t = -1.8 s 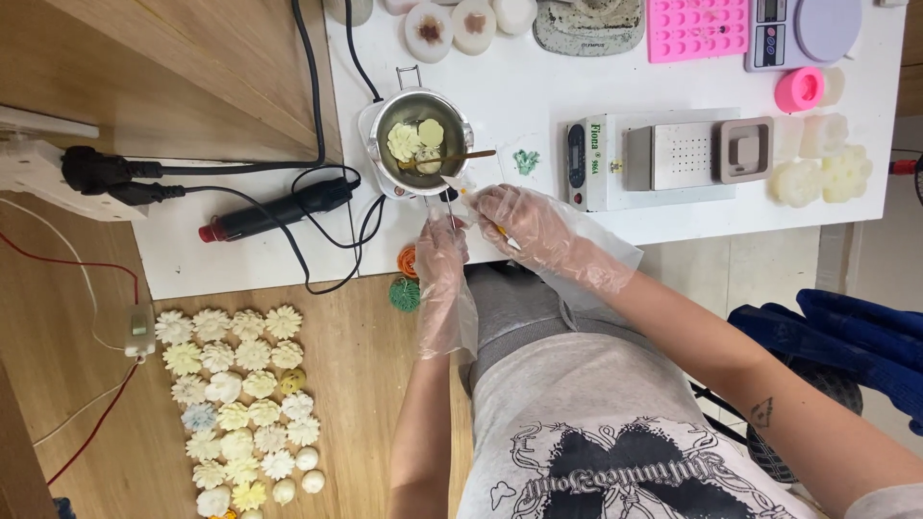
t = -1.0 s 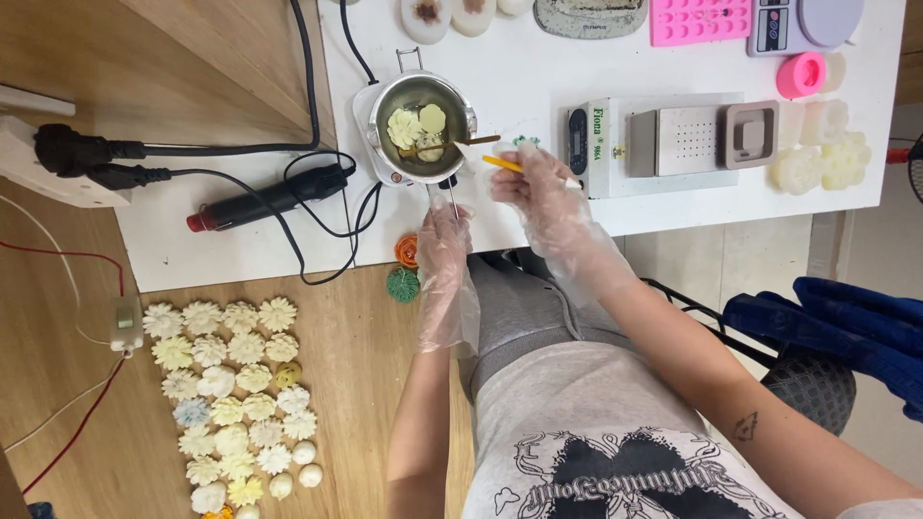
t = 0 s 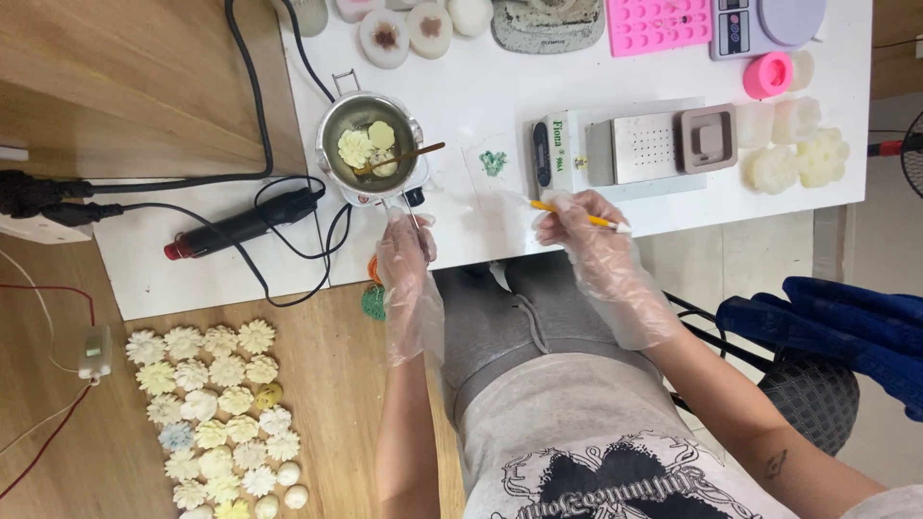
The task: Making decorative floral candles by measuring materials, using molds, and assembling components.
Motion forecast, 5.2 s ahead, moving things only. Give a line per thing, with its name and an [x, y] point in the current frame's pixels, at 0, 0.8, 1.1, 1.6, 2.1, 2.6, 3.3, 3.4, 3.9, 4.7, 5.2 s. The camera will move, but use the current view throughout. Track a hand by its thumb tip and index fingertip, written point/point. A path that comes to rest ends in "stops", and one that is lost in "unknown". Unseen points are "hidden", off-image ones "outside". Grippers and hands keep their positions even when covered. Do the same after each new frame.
yellow sculpting tool with white tips: [574, 215] [905, 33] outside outside outside outside stops
left hand: [396, 211]/[427, 223] [367, 254]/[368, 253] [491, 307]/[477, 295] [481, 376]/[466, 364] [543, 308]/[528, 303] [494, 248]/[484, 244] [469, 244]/[464, 241] [472, 244]/[466, 241] [491, 243]/[479, 236] [556, 221]/[549, 213] [664, 114]/[641, 119]
right hand: [561, 202]/[558, 213] [889, 19]/[885, 10] outside outside outside [459, 149]/[451, 141] [447, 161]/[450, 153] [455, 146]/[451, 140] [381, 115]/[373, 107] outside [712, 27]/[717, 16]

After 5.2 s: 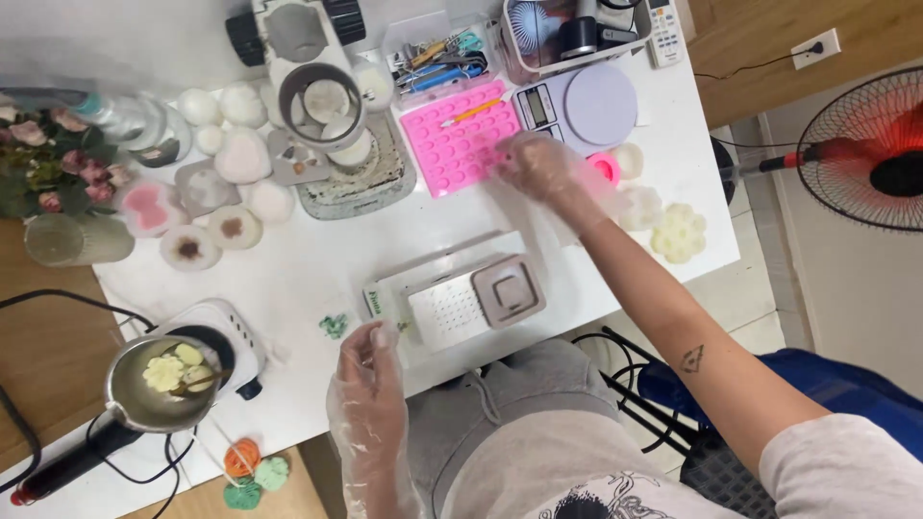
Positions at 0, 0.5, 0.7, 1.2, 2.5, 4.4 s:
left hand: [383, 336]/[381, 328] [444, 261]/[434, 264] [440, 260]/[431, 263] [428, 273]/[420, 281] [444, 277]/[435, 281] [441, 298]/[431, 297]
right hand: [498, 159]/[503, 145] [473, 160]/[486, 157] [482, 155]/[495, 155] [458, 53]/[472, 63] [493, 119]/[498, 120] unknown

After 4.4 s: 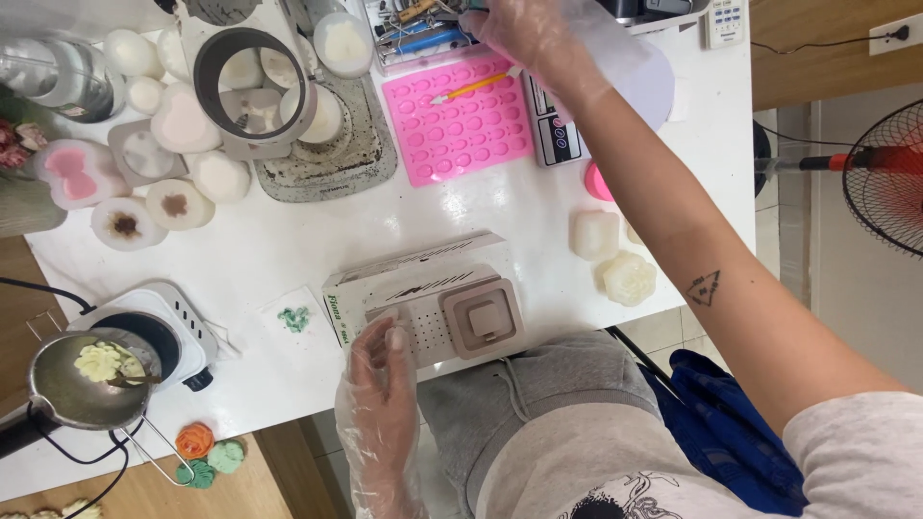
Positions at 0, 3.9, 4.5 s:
yellow sculpting tool with white tips: [477, 85] [559, 72] [615, 68]
left hand: [397, 334]/[392, 319] [375, 412]/[365, 424] [413, 405]/[391, 397]

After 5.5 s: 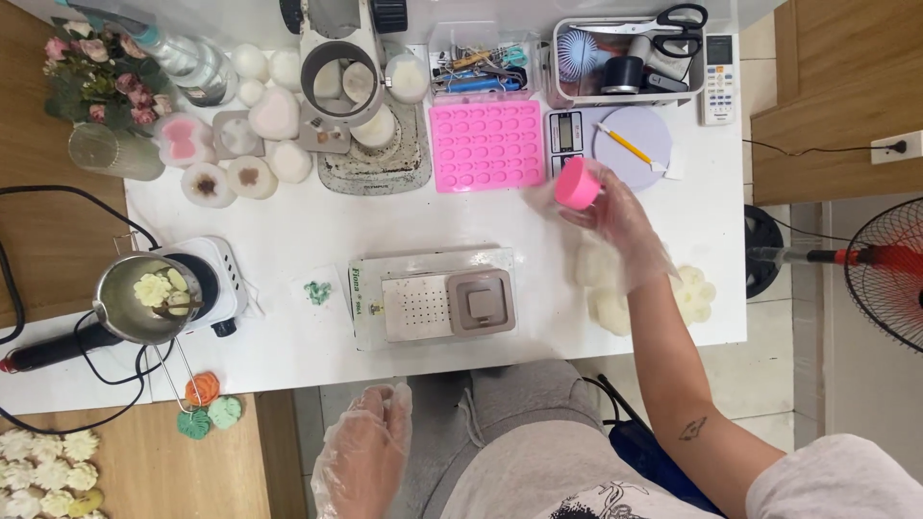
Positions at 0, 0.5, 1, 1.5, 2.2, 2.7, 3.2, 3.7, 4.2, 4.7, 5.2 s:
brown wooden stirring spoon: [176, 306] [176, 306] [176, 306] [176, 306] [176, 306] [176, 306] [176, 306] [176, 306] [191, 305] [136, 323] [151, 317]
round pink silicone mold: [577, 185] [507, 129] [541, 212] [573, 255] [548, 268] stops
small round translucent mold: [545, 198] [486, 139] [542, 180] [565, 222] [545, 202] stops
left hand: [403, 390]/[388, 397] [392, 398]/[383, 397] [396, 387]/[383, 386] [416, 377]/[397, 376] [445, 392]/[422, 390] [446, 401]/[425, 418] [393, 412]/[391, 430] [308, 427]/[308, 440] [146, 446]/[150, 437] [183, 442]/[190, 423] [204, 421]/[209, 405]
right hand: [590, 168]/[581, 169] [513, 120]/[507, 115] [540, 246]/[541, 185] [564, 269]/[592, 214] [550, 291]/[585, 233] [566, 263]/[568, 235] [489, 270]/[491, 233] [284, 369]/[282, 332] [191, 299]/[213, 296] [97, 322]/[118, 310] [106, 332]/[132, 320]

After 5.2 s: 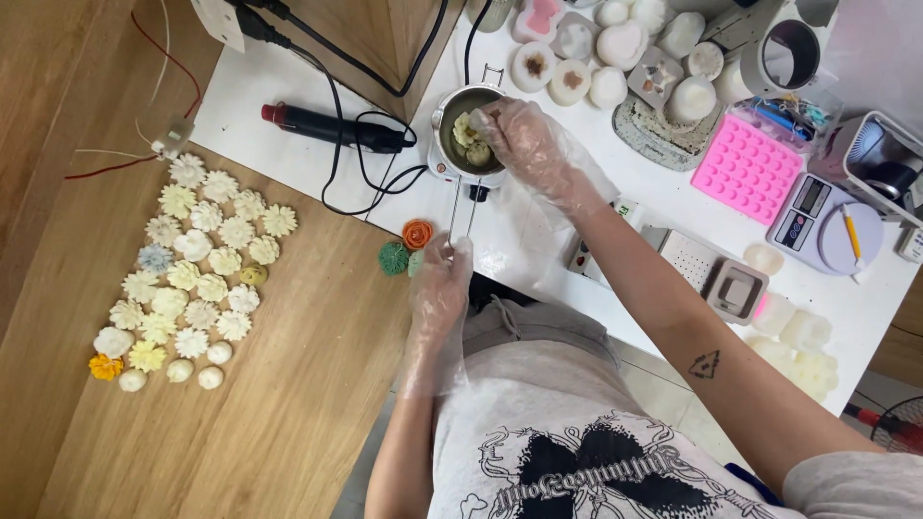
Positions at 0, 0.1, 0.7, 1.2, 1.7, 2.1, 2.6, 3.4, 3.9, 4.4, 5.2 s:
brown wooden stirring spoon: [482, 133] [480, 132] [483, 120] [488, 114] [495, 112] [494, 124] [502, 121] [494, 126] [514, 122] [497, 120] [503, 113]
left hand: [464, 243]/[443, 234] [465, 228]/[445, 225] [453, 221]/[462, 231] [454, 219]/[455, 227] [456, 215]/[463, 225] [479, 206]/[432, 174] [472, 212]/[447, 177] [471, 214]/[448, 173] [470, 213]/[448, 170] stops
right hand: [476, 117]/[481, 124] [477, 122]/[485, 124] [472, 116]/[488, 128] [480, 108]/[489, 119] [497, 93]/[495, 89] [496, 116]/[503, 115] [497, 109]/[510, 120] [496, 132]/[513, 136] [523, 123]/[519, 117] [506, 125]/[509, 125] [521, 118]/[522, 109]

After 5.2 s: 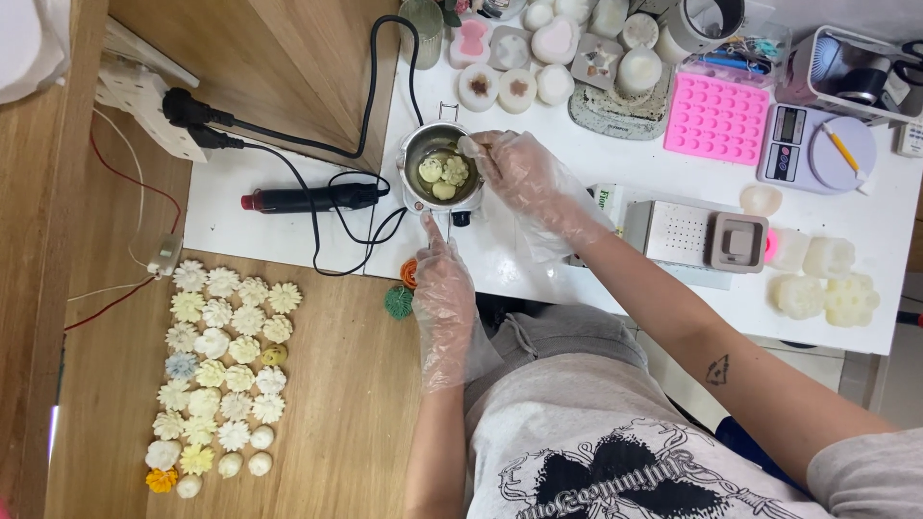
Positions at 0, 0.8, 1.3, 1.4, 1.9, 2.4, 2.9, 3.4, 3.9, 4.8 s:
brown wooden stirring spoon: [456, 151] [482, 175] stops
pale yellow multi-cavity flower mold: [851, 300] [851, 300] [851, 300] [851, 300] [851, 300] [907, 343] outside outside outside [801, 267]
gray square grater slider: [737, 242] [737, 242] [737, 242] [737, 242] [737, 242] [737, 242] [737, 242] [737, 264] [616, 168] [624, 166]
right hand: [474, 151]/[473, 140] [616, 248]/[626, 216] [813, 320]/[830, 294] [905, 339]/[903, 323] [820, 353]/[828, 354] [829, 344]/[825, 348] [854, 346]/[843, 355] outside outside [738, 278]/[719, 265]

